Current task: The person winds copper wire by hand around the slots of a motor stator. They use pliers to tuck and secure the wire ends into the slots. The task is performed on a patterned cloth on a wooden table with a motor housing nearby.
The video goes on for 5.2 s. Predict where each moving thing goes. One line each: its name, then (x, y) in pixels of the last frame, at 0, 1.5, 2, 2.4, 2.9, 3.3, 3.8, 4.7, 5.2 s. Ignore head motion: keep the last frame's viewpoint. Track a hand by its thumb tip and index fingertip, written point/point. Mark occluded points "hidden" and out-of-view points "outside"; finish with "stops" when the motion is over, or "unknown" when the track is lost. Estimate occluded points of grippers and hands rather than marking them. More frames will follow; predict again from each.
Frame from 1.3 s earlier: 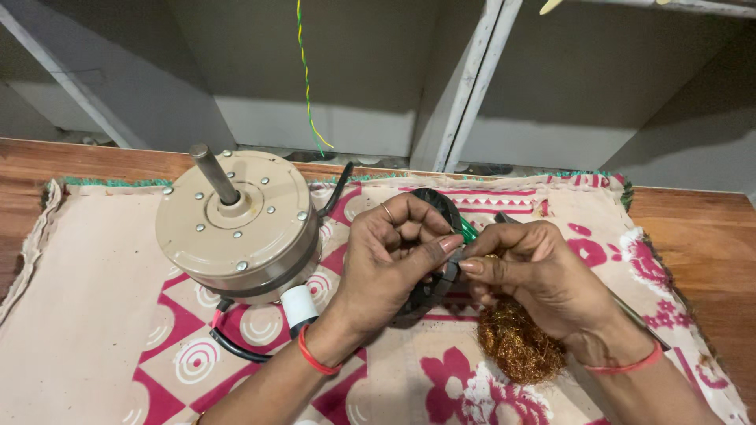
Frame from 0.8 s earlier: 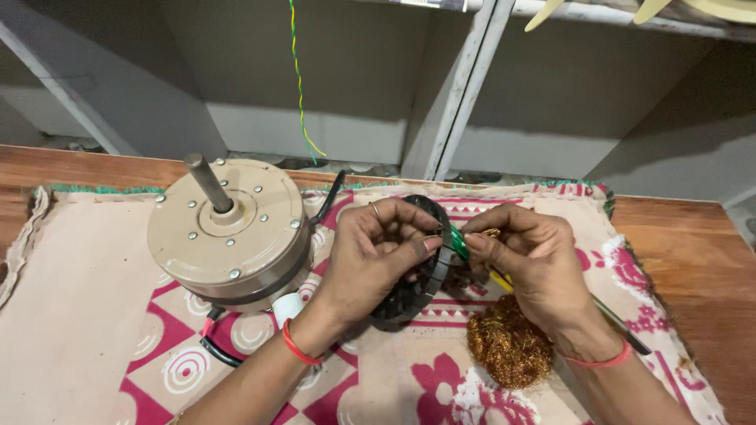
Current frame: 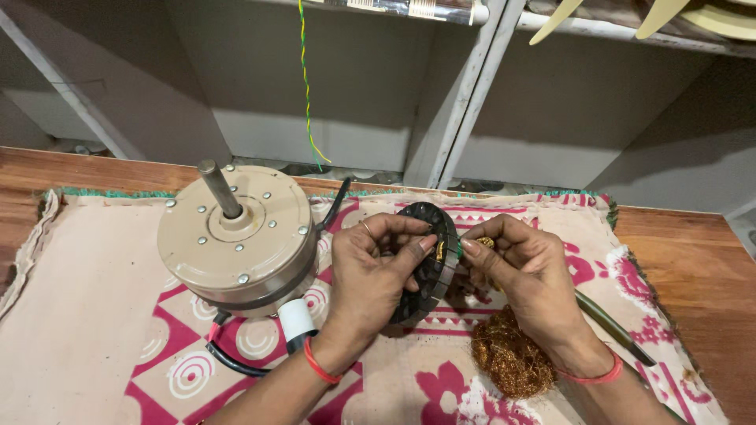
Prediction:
black slotted motor stator: (423, 266) (427, 272) (429, 269) (399, 257) (397, 250) (396, 249) (395, 250) (405, 255) (416, 269)
small coil of copper winding wire: (484, 246) hidden (524, 297) (509, 278) (516, 248) (538, 243) (585, 244) (492, 255) (489, 252)
left hand: (429, 240)/(426, 230) (443, 338)/(440, 204) (453, 331)/(445, 196) (466, 301)/(480, 264) (469, 278)/(474, 257) (468, 281)/(474, 261) (467, 284)/(474, 264) (458, 286)/(443, 278) (437, 256)/(426, 254)
right hand: (469, 248)/(463, 245) (471, 282)/(462, 277) (499, 307)/(483, 291) (519, 299)/(505, 276) (504, 253)/(501, 242) (544, 212)/(540, 221) (601, 249)/(585, 235) (474, 271)/(465, 259) (469, 259)/(462, 251)

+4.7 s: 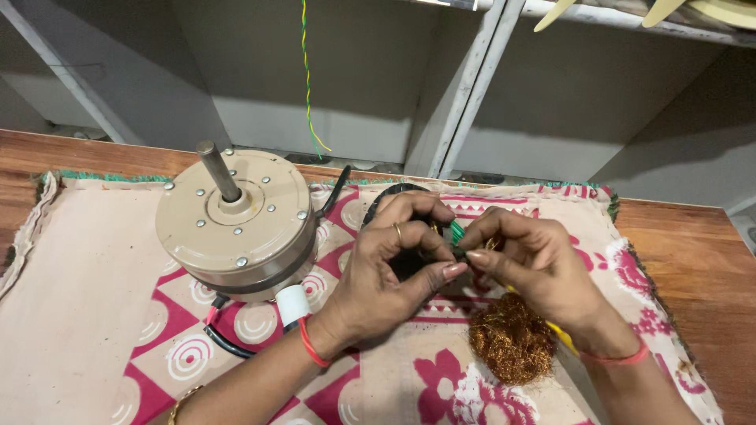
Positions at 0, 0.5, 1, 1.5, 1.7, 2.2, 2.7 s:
black slotted motor stator: (405, 242) (416, 256) (418, 256) (419, 256) (420, 255) (422, 255) (400, 236)
small coil of copper winding wire: (493, 244) (490, 241) (487, 237) (505, 242) (481, 218) (500, 247) (519, 278)
left hand: (458, 273)/(444, 265) (438, 243)/(427, 242) (421, 232)/(408, 232) (423, 230)/(408, 230) (422, 228)/(409, 229) (428, 230)/(416, 225) (473, 291)/(491, 245)
right hand: (475, 260)/(466, 247) (470, 248)/(463, 240) (472, 242)/(465, 230) (470, 227)/(476, 227) (462, 218)/(465, 218) (466, 269)/(467, 269) (511, 293)/(499, 264)

